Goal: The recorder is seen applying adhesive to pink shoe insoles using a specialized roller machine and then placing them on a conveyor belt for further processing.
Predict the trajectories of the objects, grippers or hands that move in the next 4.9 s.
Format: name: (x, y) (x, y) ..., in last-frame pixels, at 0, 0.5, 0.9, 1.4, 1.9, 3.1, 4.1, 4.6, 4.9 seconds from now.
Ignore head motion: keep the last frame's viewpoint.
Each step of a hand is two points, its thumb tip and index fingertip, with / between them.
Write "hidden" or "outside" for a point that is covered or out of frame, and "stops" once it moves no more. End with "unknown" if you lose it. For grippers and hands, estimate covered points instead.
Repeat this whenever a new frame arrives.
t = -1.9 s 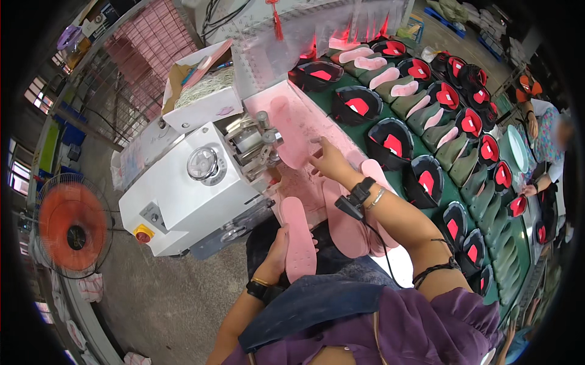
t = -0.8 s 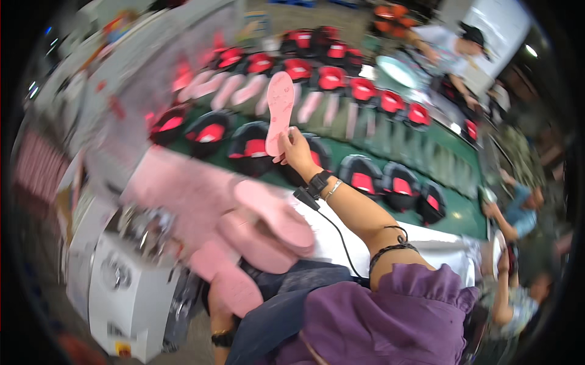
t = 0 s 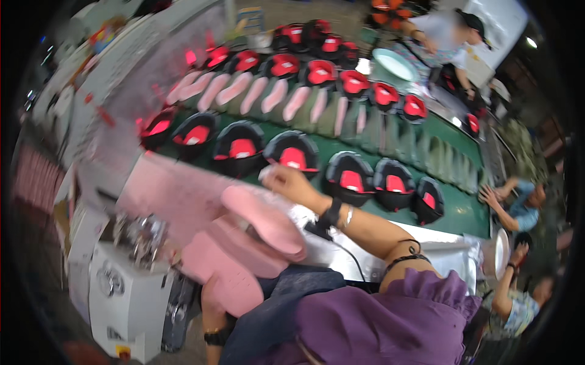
pink insole: hidden (160, 260) (120, 228) (127, 228) (269, 126) hidden hidden hidden (423, 146)
pink insole: hidden hidden hidden hidden hidden (210, 282) (188, 233) (181, 158) (360, 122)
pink insole: (224, 274) (226, 291) (226, 285) (229, 285) (226, 279) (224, 287) (236, 291) (242, 288) (231, 279)
left hand: (214, 276)/(225, 270) (211, 283)/(229, 277) (211, 279)/(229, 272) (215, 279)/(226, 273) (217, 278)/(223, 274) (207, 267)/(220, 260) (218, 279)/(236, 274) (229, 285)/(238, 281) (215, 284)/(224, 278)
right hand: (270, 183)/(272, 180) (192, 228)/(195, 215) (188, 214)/(188, 200) (172, 215)/(182, 212) (274, 142)/(275, 146) (218, 254)/(217, 249) (199, 212)/(206, 205) (183, 183)/(189, 184) (335, 142)/(337, 142)

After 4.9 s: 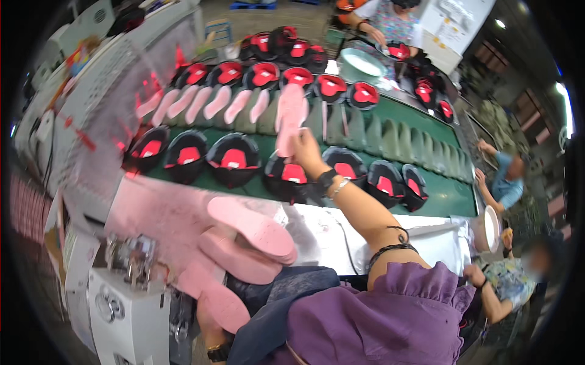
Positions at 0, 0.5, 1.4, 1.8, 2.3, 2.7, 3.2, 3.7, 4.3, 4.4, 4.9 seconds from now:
pink insole: (290, 120) (363, 127) hidden hidden hidden hidden (345, 130) stops
pink insole: hidden hidden (142, 286) (109, 253) (119, 245) (201, 156) (365, 136) hidden hidden hidden hidden
pink insole: hidden hidden hidden hidden hidden hidden hidden (210, 278) (166, 273) (142, 261) (150, 269)
pink insole: (215, 297) (217, 292) (227, 311) (223, 306) (228, 311) (220, 309) (220, 300) (216, 298) (232, 310) stops
left hand: (202, 306)/(208, 298) (203, 298)/(212, 291) (209, 306)/(225, 295) (207, 302)/(223, 290) (216, 306)/(230, 300) (223, 306)/(228, 301) (206, 299)/(216, 291) (209, 288)/(213, 283) (210, 305)/(230, 293) (213, 304)/(230, 293) (218, 300)/(233, 292)
right hand: (272, 144)/(274, 145) (346, 142)/(347, 137) (163, 252)/(162, 238) (173, 235)/(171, 225) (148, 237)/(157, 236) (216, 170)/(219, 171) (367, 148)/(368, 141) (215, 277)/(213, 266) (169, 249)/(162, 234) (173, 248)/(168, 233) (172, 246)/(179, 241)

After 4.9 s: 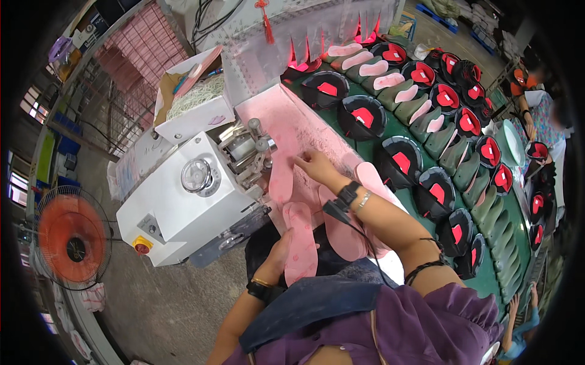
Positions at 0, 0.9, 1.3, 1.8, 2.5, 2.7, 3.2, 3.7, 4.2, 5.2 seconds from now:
pink insole: (282, 160) (508, 220) (505, 211) stops
pink insole: hidden hidden hidden (319, 208) (303, 122) (296, 163) (337, 112) (502, 210) (496, 217) (496, 217)
pink insole: (300, 244) (296, 234) (297, 237) (296, 233) (300, 247) (302, 245) (293, 246) (297, 242) (293, 243) (304, 183)
left hand: (293, 229)/(309, 232) (291, 220)/(302, 220) (287, 227)/(299, 227) (294, 217)/(304, 214) (290, 229)/(312, 235) (288, 226)/(310, 232) (277, 229)/(302, 236) (300, 224)/(303, 217) (283, 224)/(302, 226) (301, 234)/(307, 232)
right hand: (295, 159)/(302, 159) (488, 226)/(494, 223) (469, 198)/(475, 193) (325, 202)/(323, 203) (319, 158)/(320, 148) (304, 164)/(309, 166) (317, 133)/(318, 138) (490, 225)/(493, 222) (466, 189)/(469, 184) (310, 171)/(310, 161)

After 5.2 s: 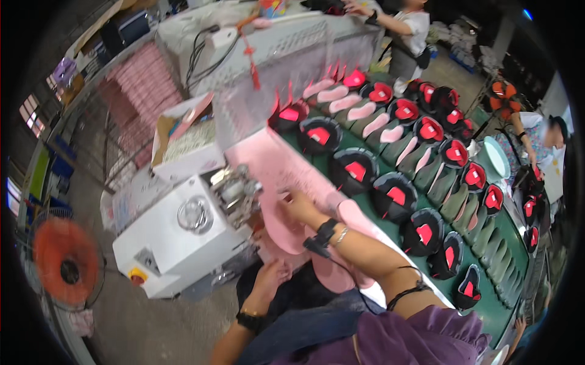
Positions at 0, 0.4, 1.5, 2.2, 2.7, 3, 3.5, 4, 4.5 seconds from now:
pink insole: (279, 213) (269, 170) (457, 197) (484, 224) hidden hidden hidden hidden hidden
stack of pink insoles: (331, 265) (331, 265) (331, 265) (331, 265) (330, 258) (329, 258) (312, 265) (311, 257) (325, 260)
thin rubber band: hidden hidden hidden hidden hidden (328, 242) (306, 241) (302, 230) (302, 241)
left hand: (280, 259)/(286, 257) (277, 271)/(283, 268) (276, 266)/(282, 264) (290, 268)/(297, 265) (323, 263)/(320, 259) (326, 261)/(323, 255) (310, 258)/(317, 256) (301, 247)/(303, 242) (304, 247)/(301, 243)
right hand: (283, 201)/(283, 192) (301, 193)/(304, 181) (448, 206)/(456, 203) (477, 228)/(481, 226) (330, 271)/(338, 248) (332, 270)/(345, 249) (335, 256)/(336, 242) (323, 255)/(309, 262) (336, 258)/(325, 261)

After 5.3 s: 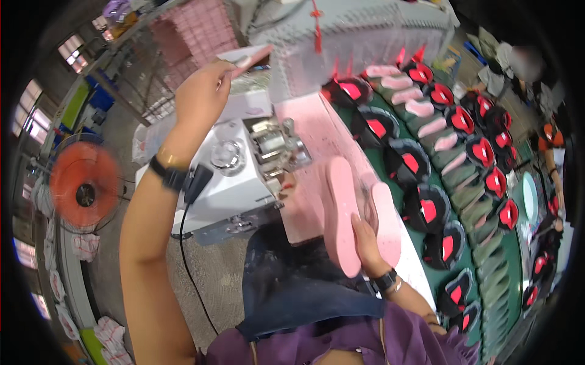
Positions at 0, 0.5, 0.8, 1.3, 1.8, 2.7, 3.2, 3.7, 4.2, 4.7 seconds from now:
stack of pink insoles: (343, 215) (318, 221) (321, 213) (332, 236) (332, 209) (318, 248) (310, 262) (308, 260) (303, 256) (303, 251)
pink insole: hidden hidden hidden hidden hidden (323, 248) (318, 182) (323, 189) (357, 132) (493, 250)
left hand: (232, 72)/(229, 70) (320, 203)/(320, 197) (314, 191)/(324, 189) (298, 189)/(345, 200) (311, 189)/(329, 187) (314, 232)/(321, 230) (308, 253)/(319, 252) (307, 251)/(314, 252) (297, 260)/(303, 257) (302, 244)/(311, 240)
right hand: (355, 216)/(342, 218) (328, 223)/(327, 226) (338, 250)/(336, 238) (362, 286)/(361, 258) (363, 252)/(362, 231) (327, 243)/(332, 223) (324, 183)/(333, 169) (336, 187)/(343, 182) (344, 149)/(341, 153) (483, 258)/(490, 257)

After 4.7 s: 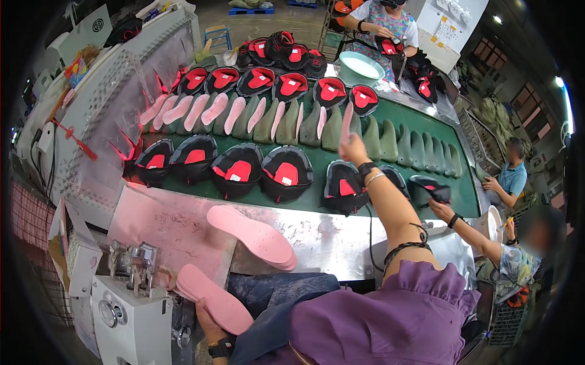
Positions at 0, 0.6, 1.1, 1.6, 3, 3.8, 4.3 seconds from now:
stack of pink insoles: (214, 299) (216, 295) (226, 307) (227, 304) (232, 296) (236, 310) (234, 303)
pink insole: hidden hidden (193, 266) (145, 231) (369, 135) hidden hidden
pink insole: hidden hidden hidden hidden hidden (204, 271) (146, 229)
left hand: (202, 299)/(207, 289) (205, 294)/(214, 288) (216, 305)/(221, 297) (217, 303)/(223, 296) (220, 298)/(228, 291) (223, 308)/(228, 300) (225, 303)/(233, 296)
right hand: (342, 143)/(348, 135) (218, 261)/(223, 257) (184, 263)/(178, 247) (182, 237)/(176, 223) (371, 145)/(371, 140) (188, 257)/(193, 252) (188, 236)/(182, 225)

